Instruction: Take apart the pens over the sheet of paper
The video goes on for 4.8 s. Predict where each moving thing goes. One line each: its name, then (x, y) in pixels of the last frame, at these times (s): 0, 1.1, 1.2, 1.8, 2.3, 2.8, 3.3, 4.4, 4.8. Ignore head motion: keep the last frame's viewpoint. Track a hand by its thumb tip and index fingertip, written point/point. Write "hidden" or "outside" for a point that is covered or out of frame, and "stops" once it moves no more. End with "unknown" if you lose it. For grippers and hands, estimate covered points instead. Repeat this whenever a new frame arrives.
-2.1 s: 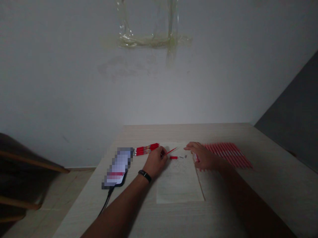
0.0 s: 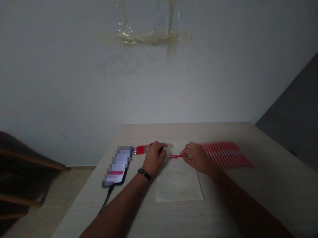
clear pen barrel with red top: (163, 151) (165, 151) (165, 151) (172, 157) (173, 153) (170, 152) (171, 151) stops
thin red ink refill: (176, 157) (180, 165) stops
left hand: (164, 152)/(168, 148) (166, 155)/(168, 150) (166, 155)/(169, 151) (176, 158)/(177, 154) (177, 157)/(175, 148) (172, 153)/(172, 148) (174, 153)/(174, 147) (172, 150)/(173, 143) (171, 150)/(171, 145)
right hand: (184, 157)/(182, 158) (183, 163)/(180, 162) (182, 163)/(180, 162) (179, 157)/(178, 155) (181, 154)/(181, 153) (177, 157)/(178, 154) (176, 161)/(178, 157) (176, 160)/(177, 159) (178, 158)/(179, 159)

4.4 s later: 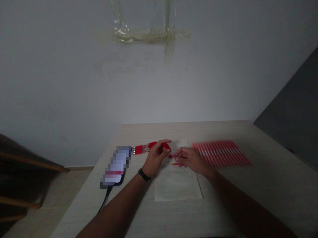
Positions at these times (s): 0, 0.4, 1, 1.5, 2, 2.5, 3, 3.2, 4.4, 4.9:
clear pen barrel with red top: (168, 149) (168, 149) (179, 163) (179, 174) stops
small red pen plunger: (178, 157) (177, 156) (183, 147) (182, 151) (178, 160) stops
left hand: (171, 150)/(171, 142) (170, 149)/(169, 144) (175, 166)/(177, 164) (177, 179)/(179, 175) (176, 162)/(175, 161) (174, 162)/(174, 163) (175, 167)/(174, 168) (175, 169)/(176, 169) stops
right hand: (175, 159)/(176, 158) (176, 158)/(177, 159) (186, 149)/(185, 149) (184, 152)/(184, 153) (182, 161)/(180, 160) (180, 162)/(180, 161) (184, 160)/(183, 160) (184, 160)/(183, 160) (184, 160)/(183, 160) (182, 158)/(182, 158)

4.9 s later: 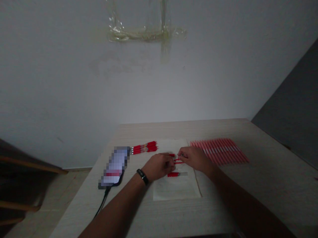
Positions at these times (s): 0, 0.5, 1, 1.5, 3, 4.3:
left hand: (173, 169)/(173, 169) (159, 144)/(157, 149) (152, 139)/(151, 146) (154, 140)/(154, 146) (170, 159)/(173, 159) (171, 157)/(170, 157)
right hand: (180, 157)/(180, 157) (190, 139)/(194, 147) (195, 136)/(201, 147) (194, 139)/(193, 143) (184, 151)/(183, 152) (183, 156)/(183, 156)

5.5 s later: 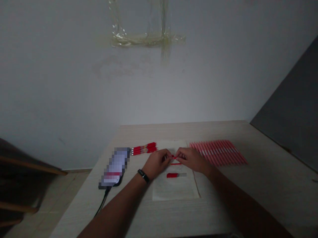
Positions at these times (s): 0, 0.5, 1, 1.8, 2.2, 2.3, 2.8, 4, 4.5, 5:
clear pen barrel with red top: (176, 175) (176, 175) (177, 175) (175, 162) (169, 154) (169, 154) (169, 155) (170, 157) (166, 155) (166, 155)
small red pen plunger: (174, 157) (174, 158) (178, 153) (179, 151) (179, 149) (179, 149) (178, 151) (178, 153) hidden hidden
left hand: (171, 159)/(171, 160) (173, 160)/(171, 160) (178, 180)/(177, 169) (174, 165)/(175, 162) (170, 157)/(171, 156) (170, 157)/(171, 156) (170, 158)/(172, 156) (172, 160)/(174, 158) (169, 156)/(169, 154) (170, 156)/(168, 154)
right hand: (177, 160)/(177, 159) (175, 161)/(175, 160) (180, 154)/(180, 155) (180, 153)/(181, 154) (182, 150)/(182, 151) (182, 151)/(181, 151) (181, 153)/(179, 153) (180, 154)/(177, 153) (180, 152)/(178, 151) (179, 161)/(177, 161)

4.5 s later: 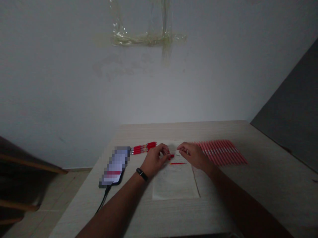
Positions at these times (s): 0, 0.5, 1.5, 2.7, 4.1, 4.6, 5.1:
thin red ink refill: (178, 163) (178, 163) (177, 162) (182, 147) (180, 152) stops
left hand: (170, 155)/(169, 153) (170, 155)/(169, 154) (162, 153)/(165, 152) (165, 154)/(165, 155) (167, 158)/(169, 158) stops
right hand: (181, 152)/(178, 151) (179, 161)/(177, 160) (176, 162)/(175, 164) (183, 148)/(179, 148) (182, 150)/(178, 152) stops

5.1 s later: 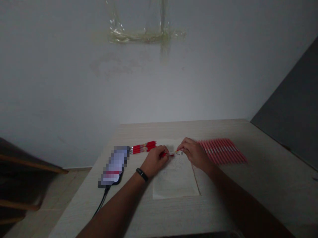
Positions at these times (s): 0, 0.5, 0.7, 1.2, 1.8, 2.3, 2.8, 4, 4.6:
thin red ink refill: (179, 151) (176, 153) (176, 153) (177, 153) (180, 145) (176, 160) (177, 163) stops
red pen grip sleeve: (171, 155) (171, 155) (171, 155) (171, 155) (171, 155) (171, 155) (170, 155) (178, 147) (178, 148)
left hand: (167, 157)/(169, 157) (166, 156)/(165, 158) (166, 157)/(165, 157) (169, 157)/(171, 155) (163, 151)/(164, 150) (163, 151)/(163, 151) (165, 154)/(165, 155) (167, 154)/(169, 152) (167, 154)/(169, 152)
right hand: (182, 149)/(178, 151) (177, 153)/(174, 154) (177, 153)/(175, 154) (177, 154)/(175, 150) (184, 145)/(185, 147) (180, 160)/(180, 158) (172, 156)/(172, 154) (181, 147)/(181, 148) (185, 145)/(184, 149)

